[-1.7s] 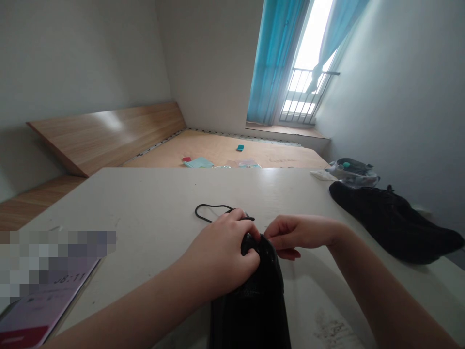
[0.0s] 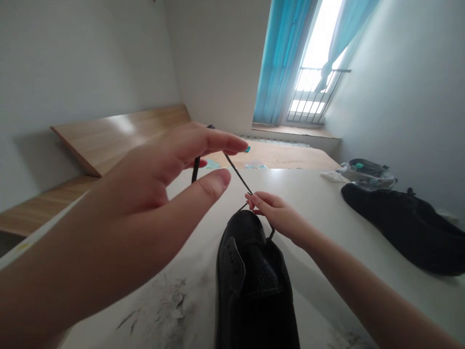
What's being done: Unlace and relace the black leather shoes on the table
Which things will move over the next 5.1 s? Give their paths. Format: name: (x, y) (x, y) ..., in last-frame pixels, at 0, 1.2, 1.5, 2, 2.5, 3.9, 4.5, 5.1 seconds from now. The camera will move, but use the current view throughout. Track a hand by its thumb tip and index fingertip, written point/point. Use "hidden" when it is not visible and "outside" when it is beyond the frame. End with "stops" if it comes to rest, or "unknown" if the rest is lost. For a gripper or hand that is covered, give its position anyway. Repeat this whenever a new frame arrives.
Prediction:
black shoelace: (238, 174) (227, 227) (231, 221) (248, 234) (244, 221) (260, 234) (251, 226) (263, 224)
left hand: (228, 168)/(238, 151) (224, 171)/(216, 147) (243, 195)/(236, 176) (240, 199)/(250, 191) (235, 223)/(229, 242) (242, 226)/(237, 240) (246, 221)/(234, 241) (266, 227)/(270, 232)
right hand: (248, 195)/(251, 210) (250, 198)/(239, 215) (226, 227)/(238, 224) (236, 214)/(240, 226) (236, 224)/(237, 232) (246, 202)/(248, 211) (242, 205)/(258, 228) (250, 191)/(255, 210)

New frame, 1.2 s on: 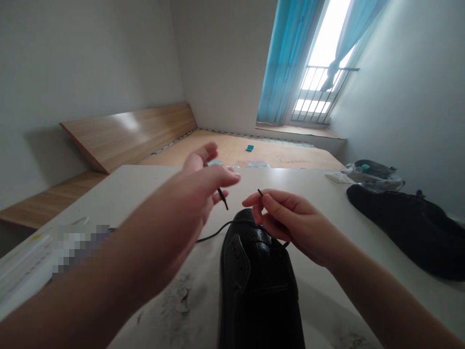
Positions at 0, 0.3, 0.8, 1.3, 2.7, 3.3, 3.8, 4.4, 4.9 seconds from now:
black shoelace: (234, 223) (238, 217) (255, 231) (250, 218) (266, 231) (258, 223) (270, 222) (270, 200) (288, 238)
left hand: (233, 167)/(224, 144) (251, 192)/(242, 173) (249, 196)/(258, 188) (242, 220)/(235, 238) (249, 223)/(243, 237) (252, 219)/(240, 238) (273, 225)/(277, 229) (264, 177)/(267, 174) (274, 269)/(262, 213)
right hand: (258, 195)/(246, 212) (233, 223)/(245, 221) (243, 211)/(246, 223) (243, 221)/(243, 229) (254, 199)/(255, 208) (250, 202)/(264, 225) (257, 189)/(262, 208) (279, 204)/(283, 251) (295, 229)/(315, 253)

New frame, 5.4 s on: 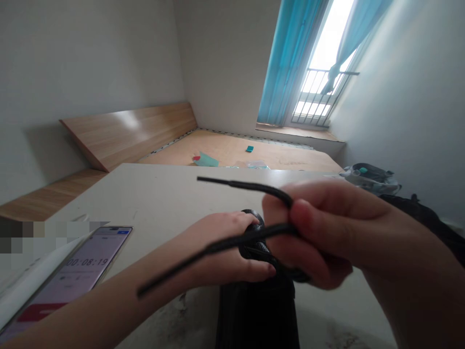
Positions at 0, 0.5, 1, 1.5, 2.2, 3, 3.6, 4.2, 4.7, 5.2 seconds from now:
black shoelace: (275, 231) (314, 206) (274, 177) (283, 183) (230, 218) (258, 235) (257, 238) (257, 238) stops
right hand: (265, 203)/(323, 274) (270, 127)/(311, 172) (276, 103)/(284, 138) (282, 109)/(280, 136) (284, 209)/(287, 222) (283, 262)/(289, 283) (279, 258)/(282, 279) (280, 262)/(284, 283) (281, 264)/(279, 279) (292, 267)/(273, 264)

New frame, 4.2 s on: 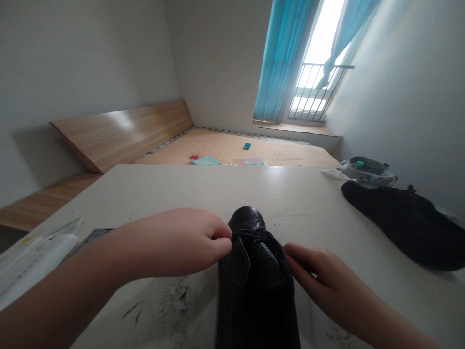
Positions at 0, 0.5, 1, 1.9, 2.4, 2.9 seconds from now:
black leather shoe: (256, 279) (256, 279) (258, 282) (260, 278) (261, 282) (264, 289)
left hand: (226, 242)/(208, 259) (224, 246)/(207, 263) (249, 238)/(224, 271) (235, 246)/(234, 263) (237, 251)/(235, 265) (247, 230)/(245, 238)
right hand: (279, 257)/(284, 278) (281, 259)/(279, 274) (292, 262)/(273, 259) (283, 255)/(263, 247) (287, 265)/(277, 266) (282, 250)/(272, 259)

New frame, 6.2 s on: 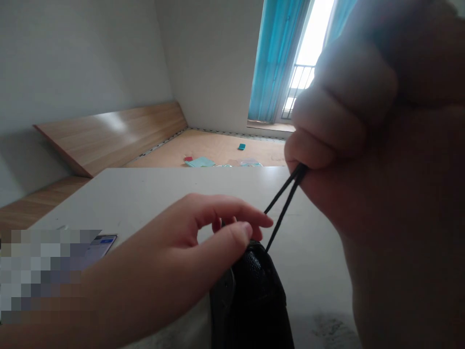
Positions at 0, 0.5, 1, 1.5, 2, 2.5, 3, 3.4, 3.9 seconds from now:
black leather shoe: (251, 291) (251, 291) (251, 291) (251, 291) (251, 294) (248, 289) (251, 291) (252, 295) (236, 312)
black shoelace: (283, 203) (271, 182) (246, 245) (248, 248) (245, 247) (256, 246) (245, 248) (247, 248) (255, 242)
left hand: (255, 225)/(262, 232) (253, 192)/(262, 242) (215, 198)/(197, 224) (208, 269)/(191, 299) (217, 271)/(213, 304) (224, 270)/(226, 268) (241, 280)/(219, 302) (231, 275)/(226, 294) (246, 232)/(247, 250)

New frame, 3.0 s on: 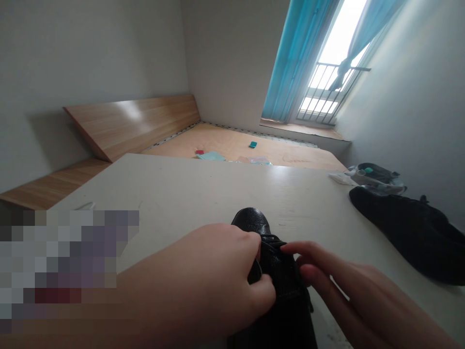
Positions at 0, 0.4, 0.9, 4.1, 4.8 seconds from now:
black leather shoe: (276, 285) (277, 289) (276, 301) (270, 298) (270, 288)
black shoelace: (271, 242) (272, 242) (294, 236) hidden (285, 214)
left hand: (269, 273)/(245, 291) (257, 267)/(250, 285) (286, 225)/(284, 243) (268, 251)/(291, 252) (267, 225)/(266, 243)
right hand: (308, 271)/(285, 252) (300, 272)/(285, 282) (291, 246)/(290, 256) unknown

